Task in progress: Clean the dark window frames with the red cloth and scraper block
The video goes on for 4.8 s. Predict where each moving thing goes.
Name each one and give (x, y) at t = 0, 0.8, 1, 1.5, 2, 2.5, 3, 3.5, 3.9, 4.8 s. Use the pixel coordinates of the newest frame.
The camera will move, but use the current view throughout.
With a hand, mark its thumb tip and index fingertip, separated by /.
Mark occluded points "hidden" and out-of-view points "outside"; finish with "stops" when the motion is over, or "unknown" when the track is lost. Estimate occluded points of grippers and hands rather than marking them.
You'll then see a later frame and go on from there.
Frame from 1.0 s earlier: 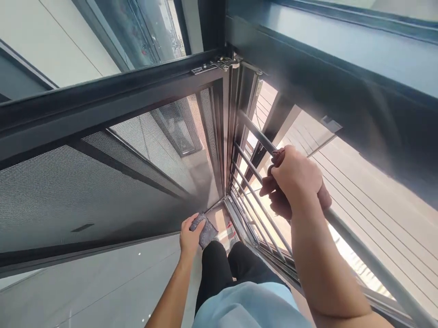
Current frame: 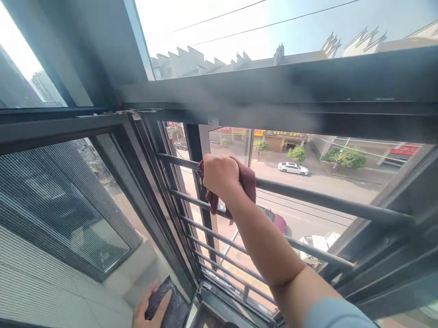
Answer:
dark red cloth: (244, 180) (348, 218) (257, 180) (367, 227) (196, 160) (196, 158) (280, 192) (188, 154) (400, 208) outside
gray scraper block: (170, 305) (209, 233) (210, 227) (214, 230) (218, 230) (218, 229) (221, 228) (220, 226) stops
left hand: (165, 286)/(159, 280) (218, 224)/(224, 204) (218, 221)/(222, 205) (221, 222)/(226, 205) (224, 222)/(229, 206) (222, 220)/(228, 205) (223, 221)/(229, 205) (221, 218)/(227, 203) (220, 215)/(225, 201) (223, 213)/(225, 201)
right hand: (211, 170)/(210, 168) (290, 198)/(285, 178) (233, 190)/(222, 175) (315, 204)/(308, 179) (169, 161)/(161, 154) (164, 134)/(150, 120) (255, 146)/(239, 120) (182, 134)/(170, 116) (391, 166)/(366, 128) (396, 155)/(360, 124)

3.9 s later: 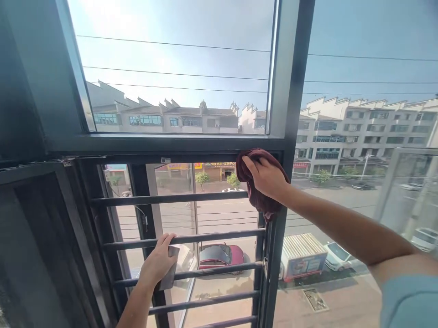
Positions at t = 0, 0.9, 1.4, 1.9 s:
dark red cloth: (260, 187) (273, 189) (257, 181) (247, 177)
right hand: (253, 171)/(242, 158) (254, 167)/(240, 156) (251, 166)/(235, 166) (245, 166)/(232, 167)

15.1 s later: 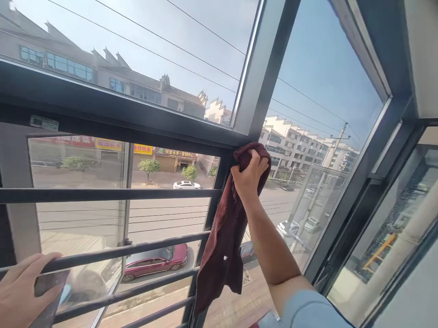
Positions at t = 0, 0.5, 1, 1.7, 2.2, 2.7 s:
dark red cloth: (227, 228) (203, 304) (206, 314) (188, 304) (174, 296) outside
right hand: (240, 170)/(247, 155) (211, 285)/(214, 274) (209, 303)/(195, 290) outside/(215, 318) outside (128, 293)/(115, 306)

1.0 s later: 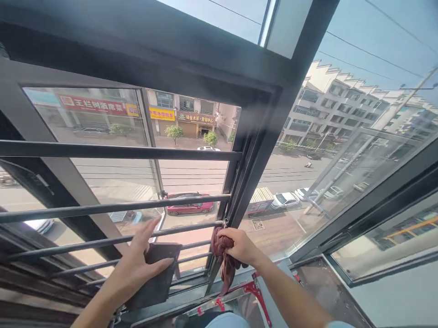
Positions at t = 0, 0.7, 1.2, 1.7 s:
dark red cloth: (224, 255) (209, 247) (197, 240) (152, 273)
gray scraper block: (156, 275) (234, 271) (301, 324) hidden
right hand: (227, 248)/(215, 238) (238, 279)/(232, 258) (260, 295)/(253, 277) (159, 234)/(151, 239)

